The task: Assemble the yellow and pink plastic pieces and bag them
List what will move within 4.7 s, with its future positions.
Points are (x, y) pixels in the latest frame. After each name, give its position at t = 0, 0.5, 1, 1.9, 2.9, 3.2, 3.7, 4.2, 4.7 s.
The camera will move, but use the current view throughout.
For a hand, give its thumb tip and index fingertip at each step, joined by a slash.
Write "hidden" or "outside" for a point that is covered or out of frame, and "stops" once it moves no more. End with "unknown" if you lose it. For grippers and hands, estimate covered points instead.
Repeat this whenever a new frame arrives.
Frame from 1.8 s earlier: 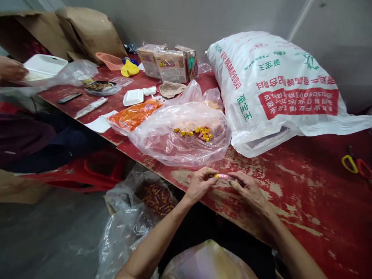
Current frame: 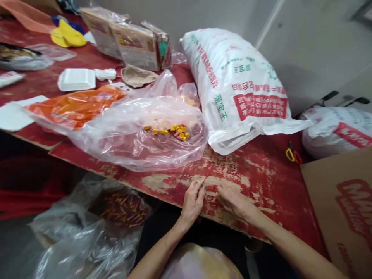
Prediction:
yellow and pink plastic piece: (186, 202) (135, 212) hidden hidden hidden hidden hidden hidden hidden
clear plastic tube: (184, 205) (145, 212) hidden hidden hidden hidden hidden hidden hidden
yellow and pink plastic piece: hidden hidden hidden (202, 182) (218, 200) (214, 192) (131, 215) hidden hidden
clear plastic tube: hidden hidden (232, 151) (211, 184) hidden hidden (138, 210) hidden hidden
left hand: (204, 188)/(207, 179) (145, 208)/(144, 205) (182, 139)/(182, 136) (200, 182)/(199, 179) (203, 193)/(208, 187) (207, 197)/(214, 186) (142, 211)/(142, 205) (184, 140)/(189, 142) (191, 145)/(191, 140)
right hand: (220, 198)/(216, 197) (229, 148)/(227, 144) (226, 151)/(228, 146) (209, 187)/(207, 182) (222, 197)/(223, 198) (216, 195)/(216, 197) (229, 143)/(227, 143) unknown

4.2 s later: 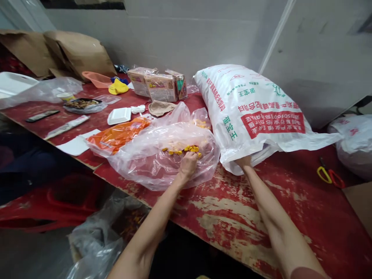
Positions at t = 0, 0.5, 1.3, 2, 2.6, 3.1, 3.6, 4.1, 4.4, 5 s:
yellow and pink plastic piece: hidden (201, 164) (230, 213) (220, 216) hidden hidden hidden hidden hidden hidden
clear plastic tube: hidden (241, 174) (237, 216) hidden hidden hidden hidden hidden hidden hidden
yellow and pink plastic piece: hidden hidden hidden hidden hidden hidden (213, 198) (230, 221) (232, 225) (173, 231)
clear plastic tube: hidden hidden hidden hidden hidden (239, 181) (226, 203) (236, 223) (217, 225) (182, 229)
left hand: (196, 159)/(200, 161) (201, 164)/(202, 159) (229, 216)/(233, 222) (215, 221)/(219, 211) (183, 168)/(186, 166) (192, 154)/(194, 154) (211, 197)/(210, 196) (226, 221)/(234, 228) (220, 215)/(225, 210) (169, 233)/(175, 226)

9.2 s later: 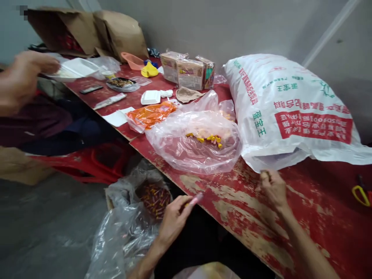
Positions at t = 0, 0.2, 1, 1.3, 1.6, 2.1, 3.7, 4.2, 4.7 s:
yellow and pink plastic piece: (194, 201) (159, 202) hidden hidden hidden hidden hidden hidden hidden
yellow and pink plastic piece: hidden hidden (198, 145) (221, 171) (238, 190) (243, 205) hidden hidden hidden
clear plastic tube: hidden hidden hidden (271, 159) (257, 192) (250, 210) hidden hidden hidden
yellow and pink plastic piece: hidden hidden hidden hidden hidden hidden hidden (204, 148) (238, 193)
clear plastic tube: hidden hidden hidden hidden hidden hidden hidden (264, 170) (246, 198)
left hand: (194, 202)/(197, 201) (169, 196)/(169, 193) (199, 146)/(198, 145) (222, 174)/(218, 171) (238, 193)/(232, 187) (243, 208)/(249, 207) (199, 141)/(200, 140) (205, 151)/(204, 149) (233, 196)/(241, 193)
right hand: (262, 175)/(258, 173) (268, 155)/(269, 153) (259, 155)/(257, 148) (265, 160)/(266, 156) (260, 194)/(266, 188) (249, 211)/(243, 206) unknown

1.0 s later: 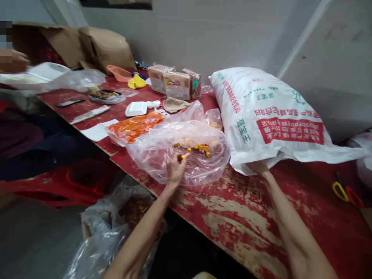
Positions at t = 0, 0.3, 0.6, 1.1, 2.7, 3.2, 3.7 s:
yellow and pink plastic piece: (185, 156) (209, 183) (227, 201) (234, 218) hidden hidden hidden
clear plastic tube: hidden (258, 165) (247, 202) (241, 222) hidden hidden hidden
yellow and pink plastic piece: hidden hidden hidden hidden hidden (192, 159) (227, 205)
clear plastic tube: hidden hidden hidden hidden hidden (252, 177) (236, 209)
left hand: (187, 158)/(185, 156) (209, 186)/(206, 182) (227, 205)/(221, 199) (234, 221)/(240, 219) (187, 151)/(189, 150) (192, 162)/(192, 160) (223, 209)/(231, 205)
right hand: (247, 161)/(245, 155) (253, 167)/(254, 162) (249, 203)/(255, 197) (239, 224)/(234, 219) unknown

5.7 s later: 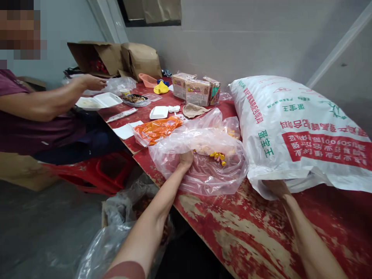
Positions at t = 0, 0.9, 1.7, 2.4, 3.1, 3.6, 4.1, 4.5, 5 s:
yellow and pink plastic piece: hidden hidden hidden hidden hidden (214, 183) (245, 222) (244, 228) (246, 236)
clear plastic tube: hidden hidden hidden hidden hidden (275, 191) (273, 232) (263, 239) (256, 244)
left hand: (192, 150)/(193, 150) (241, 231)/(240, 222) (239, 243)/(250, 235) (164, 223)/(164, 219) (196, 151)/(195, 153) (217, 186)/(214, 182) (245, 226)/(241, 218) (242, 230)/(240, 222) (244, 237)/(245, 230)

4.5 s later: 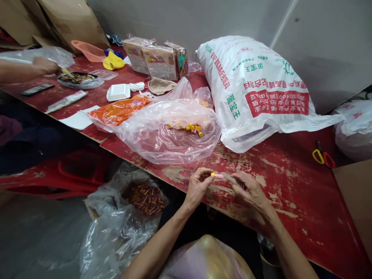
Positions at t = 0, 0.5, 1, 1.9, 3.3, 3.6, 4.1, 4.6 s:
yellow and pink plastic piece: (216, 175) (219, 180) (225, 188) (216, 195) hidden hidden hidden hidden
clear plastic tube: (231, 179) (226, 183) (233, 191) (226, 195) hidden hidden hidden hidden
yellow and pink plastic piece: hidden hidden hidden hidden (177, 143) (211, 170) (232, 194) (237, 191)
clear plastic tube: hidden hidden hidden hidden (230, 156) (222, 170) (238, 196) hidden
left hand: (214, 177)/(213, 173) (216, 181)/(218, 177) (221, 190)/(226, 184) (216, 202)/(221, 187) (178, 145)/(177, 144) (210, 172)/(209, 169) (225, 196)/(234, 188) (224, 192)/(232, 183)
right hand: (234, 185)/(228, 178) (228, 188)/(219, 179) (228, 190)/(224, 190) (221, 194)/(219, 199) (230, 155)/(233, 152) (219, 172)/(219, 167) (233, 193)/(233, 196) (237, 191)/(238, 194)

